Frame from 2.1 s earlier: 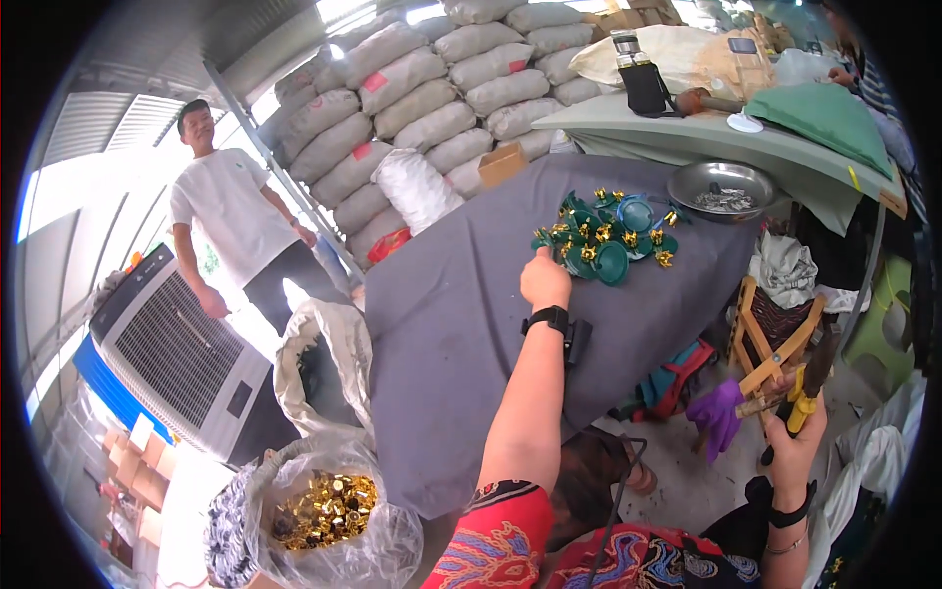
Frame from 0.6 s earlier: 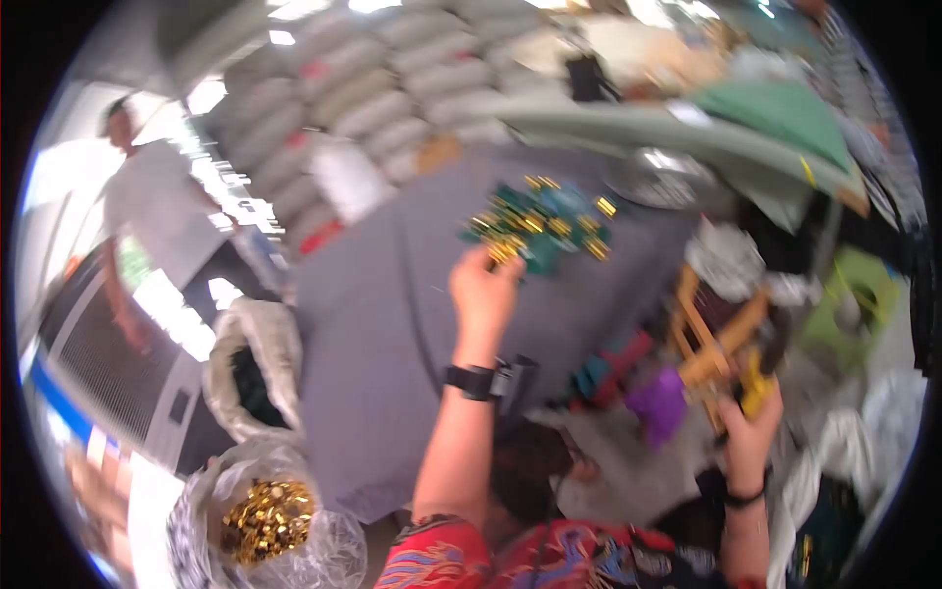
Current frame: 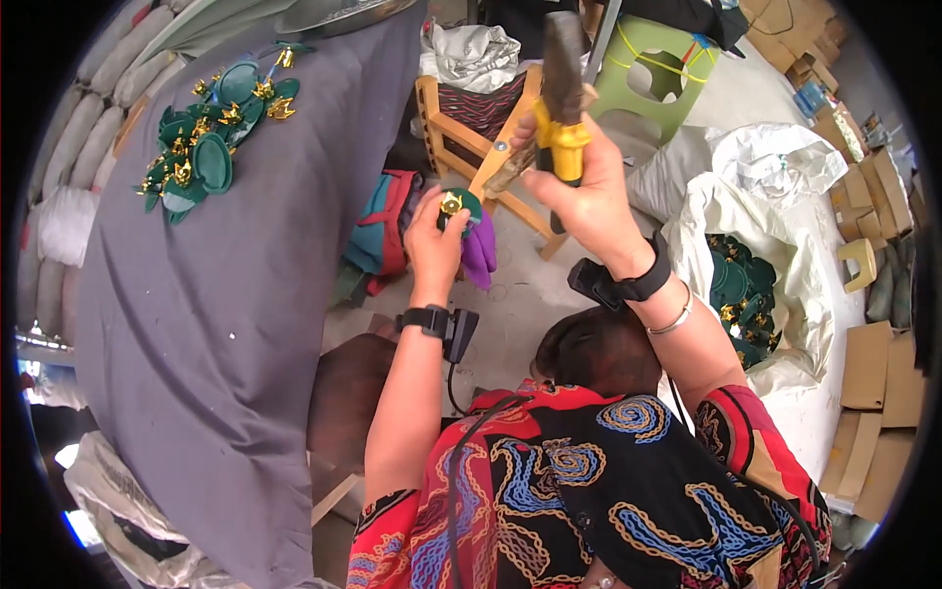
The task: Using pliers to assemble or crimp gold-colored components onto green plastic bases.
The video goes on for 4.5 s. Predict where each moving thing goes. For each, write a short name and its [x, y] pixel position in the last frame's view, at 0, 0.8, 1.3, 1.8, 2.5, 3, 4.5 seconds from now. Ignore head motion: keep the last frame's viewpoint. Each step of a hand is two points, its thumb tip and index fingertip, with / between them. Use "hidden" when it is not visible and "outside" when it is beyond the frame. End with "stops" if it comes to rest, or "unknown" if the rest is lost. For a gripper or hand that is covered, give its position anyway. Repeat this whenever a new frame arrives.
yellow-handled pliers: [562, 115] [434, 205] [487, 153] [449, 151] [592, 183] [555, 191] [636, 3]
short wooden stick: [518, 162] [445, 157] [461, 183] [514, 86] [561, 198] [565, 178] [467, 162]
green base with gold crown: [458, 209] [469, 212] [476, 213] hidden hidden hidden hidden
green base with gold crown: hidden hidden hidden hidden hidden [190, 165] [476, 210]
left hand: [465, 213]/[449, 195] [471, 205]/[464, 191] [464, 196]/[449, 182] [482, 208]/[467, 180] [231, 142]/[221, 132] [199, 176]/[186, 159] [473, 203]/[452, 185]
right hand: [529, 170]/[528, 111] [451, 222]/[428, 191] [532, 184]/[515, 146] [496, 209]/[506, 141] [571, 228]/[577, 157] [547, 236]/[549, 168] [602, 37]/outside

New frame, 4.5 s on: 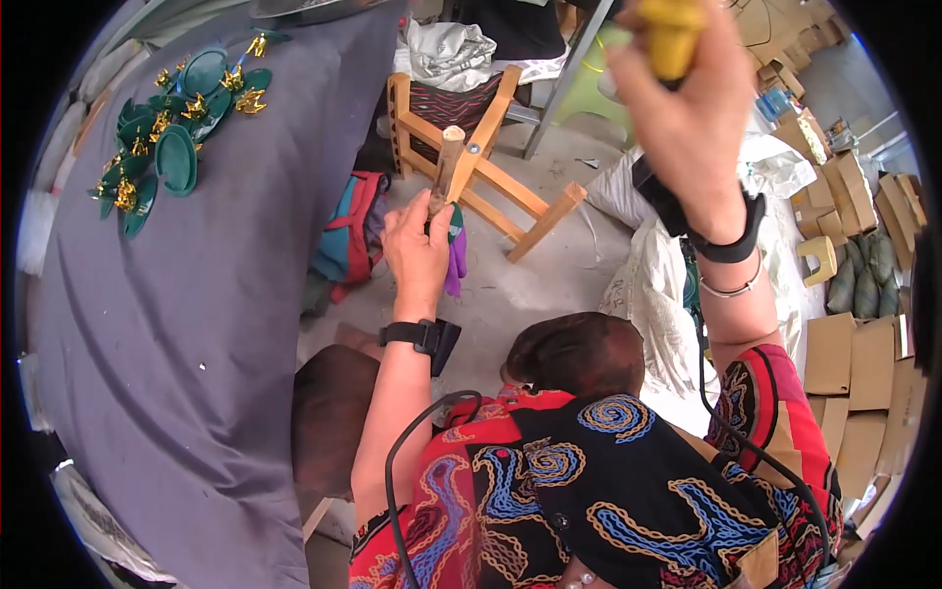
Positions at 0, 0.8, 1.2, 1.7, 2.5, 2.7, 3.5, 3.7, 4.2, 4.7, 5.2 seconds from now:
yellow-handled pliers: [665, 32] [463, 205] [702, 245] [603, 221] [455, 177] [430, 199] [455, 167] [429, 177] [761, 268] [636, 205] [481, 168]
short wooden stick: [446, 169] [559, 92] [608, 243] [554, 230] [477, 157] [457, 154] [463, 130] [465, 123] [742, 222] [663, 157] [492, 135]
green base with gold crown: [134, 203] [134, 203] [134, 203] [136, 192] [444, 222] [432, 230] [457, 220] hidden hidden hidden hidden
green base with gold crown: [175, 158] [175, 158] [175, 158] [175, 158] [175, 158] [175, 158] [175, 158] [175, 158] [175, 158] [158, 172] [428, 226]
left hand: [451, 212]/[429, 193] [476, 239]/[471, 210] [444, 114]/[429, 100] [154, 188]/[136, 209] [438, 224]/[424, 199] [441, 220]/[430, 201] [444, 214]/[434, 200] [454, 214]/[446, 197] [525, 100]/[503, 87] [154, 173]/[144, 162] [409, 216]/[403, 211]
right hand: [625, 60]/[627, 8] [543, 264]/[549, 158] [633, 293]/[651, 217] [575, 270]/[582, 190] [480, 208]/[463, 155] [455, 215]/[438, 174] [493, 207]/[461, 145] [460, 216]/[456, 164] [711, 283]/[747, 204] [623, 244]/[642, 175] [493, 196]/[486, 139]

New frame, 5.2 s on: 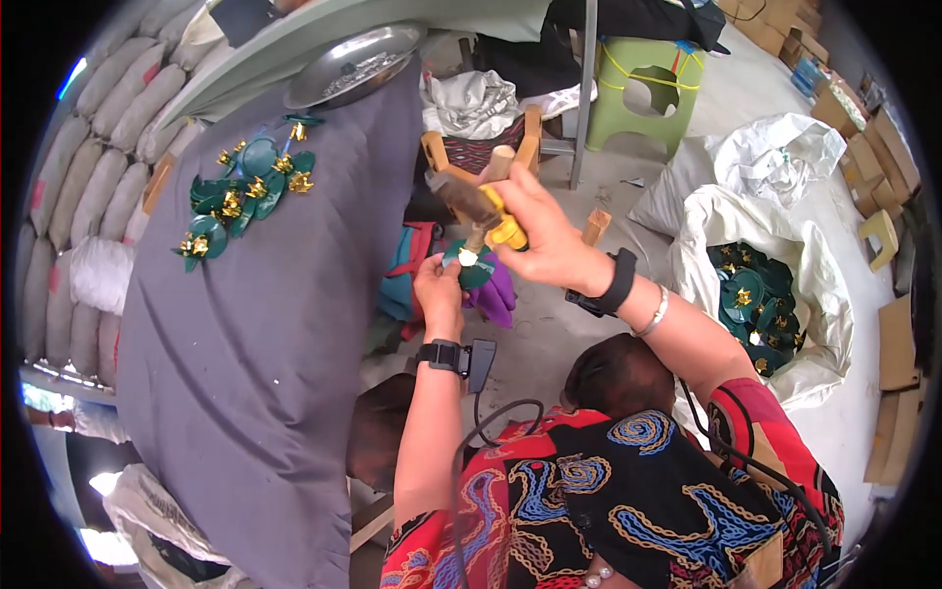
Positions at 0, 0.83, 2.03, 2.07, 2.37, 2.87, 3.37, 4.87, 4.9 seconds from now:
yellow-handled pliers: [486, 214] [561, 60] [727, 257] [694, 254] [561, 237] [598, 203] [571, 238] [581, 225] [582, 228]
short wooden stick: [490, 184] [475, 220] [690, 226] [654, 230] [592, 192] [542, 227] [530, 252] [545, 256] [547, 258]
left hand: [455, 258]/[450, 253] [492, 247]/[475, 236] [454, 152]/[451, 142] [414, 144]/[405, 133] [275, 171]/[265, 162] [275, 148]/[271, 159] [241, 222]/[240, 223] [208, 256]/[202, 246] [206, 250]/[201, 243]
right hand: [502, 235]/[483, 189] [541, 118]/[525, 59] [625, 321]/[633, 249] [634, 297]/[640, 228] [571, 278]/[565, 207] [584, 260]/[577, 182] [564, 285]/[555, 237] [570, 275]/[558, 227] [572, 277]/[558, 226]

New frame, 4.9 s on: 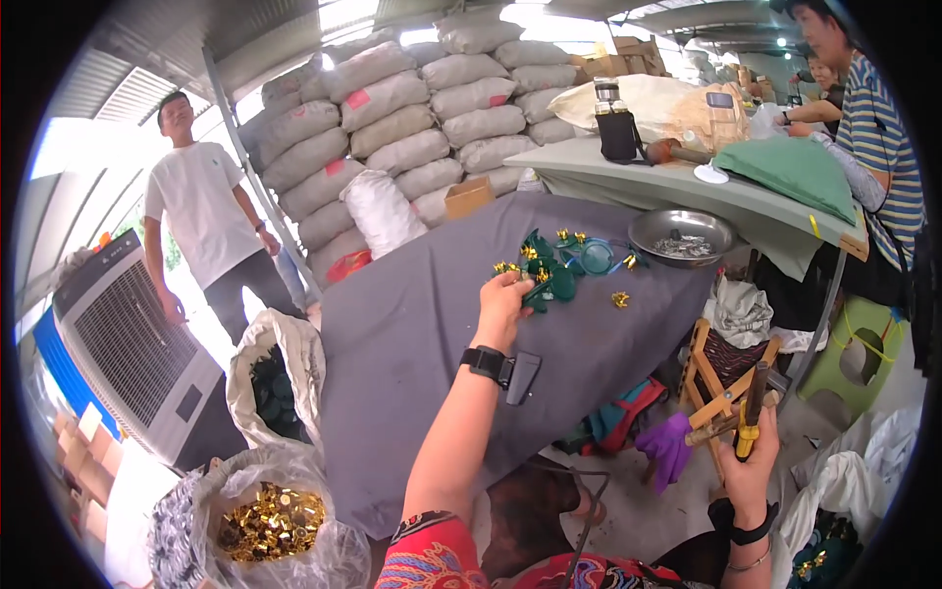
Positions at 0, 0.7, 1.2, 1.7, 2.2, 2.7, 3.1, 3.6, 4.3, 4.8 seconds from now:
yellow-handled pliers: [749, 417] [725, 379] [662, 405] [705, 374] [653, 369] [757, 434] [719, 401] [784, 374] [669, 393] [733, 311]
short wooden stick: [721, 426] [706, 385] [688, 380] [684, 394] [690, 350] [789, 408] [745, 386] [750, 396] [692, 373] [683, 385]
green base with gold crown: [527, 289] [681, 419] [681, 417] [681, 415] hidden hidden hidden hidden hidden hidden
green base with gold crown: hidden [531, 297] [531, 297] [531, 297] [531, 297] [531, 297] [521, 280] [663, 361] [665, 429] [681, 418]
left hand: [529, 283]/[523, 275] [679, 424]/[681, 401] [678, 422]/[678, 409] [679, 413]/[674, 401] [739, 419]/[745, 407] [717, 403]/[724, 385] [520, 285]/[517, 269] [648, 348]/[647, 347] [657, 407]/[656, 404] [682, 409]/[676, 402]
right hand: [727, 445]/[738, 409] [717, 402]/[725, 366] [673, 416]/[674, 388] [736, 399]/[730, 371] [676, 405]/[683, 386] [749, 453]/[769, 406] [712, 431]/[731, 390] [744, 406]/[761, 365] [677, 410]/[676, 380] [731, 349]/[728, 312]

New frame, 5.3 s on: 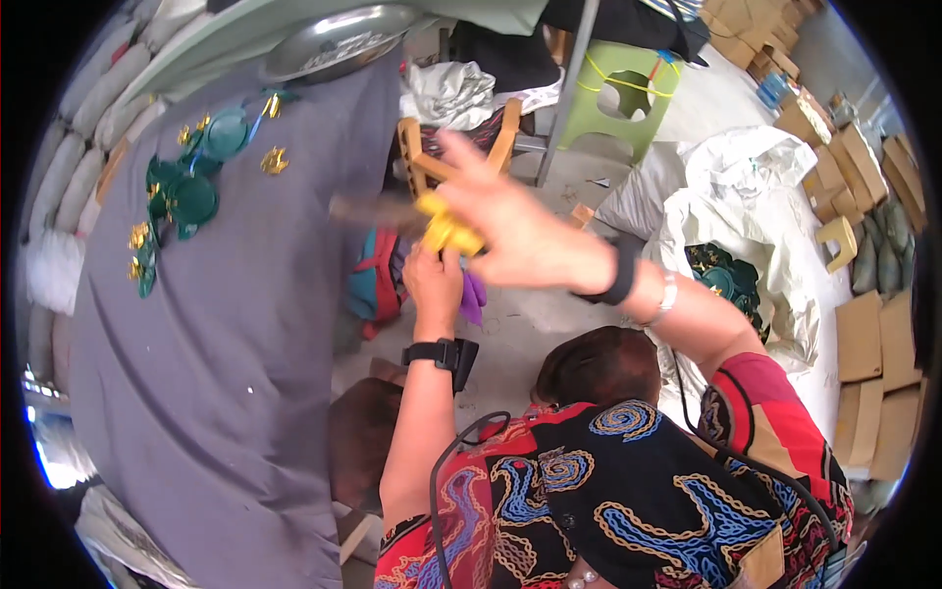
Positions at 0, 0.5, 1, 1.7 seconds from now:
yellow-handled pliers: [424, 221] [567, 390] [642, 218] [541, 231]
short wooden stick: [463, 213] [507, 214] [586, 217] hidden
green base with gold crown: [547, 240] [653, 228] hidden hidden
left hand: [454, 242]/[443, 231] [606, 196]/[595, 181] [284, 175]/[274, 161] [146, 273]/[143, 267]
right hand: [462, 236]/[440, 203] [596, 335]/[630, 274] [608, 258]/[621, 201] [546, 269]/[543, 208]

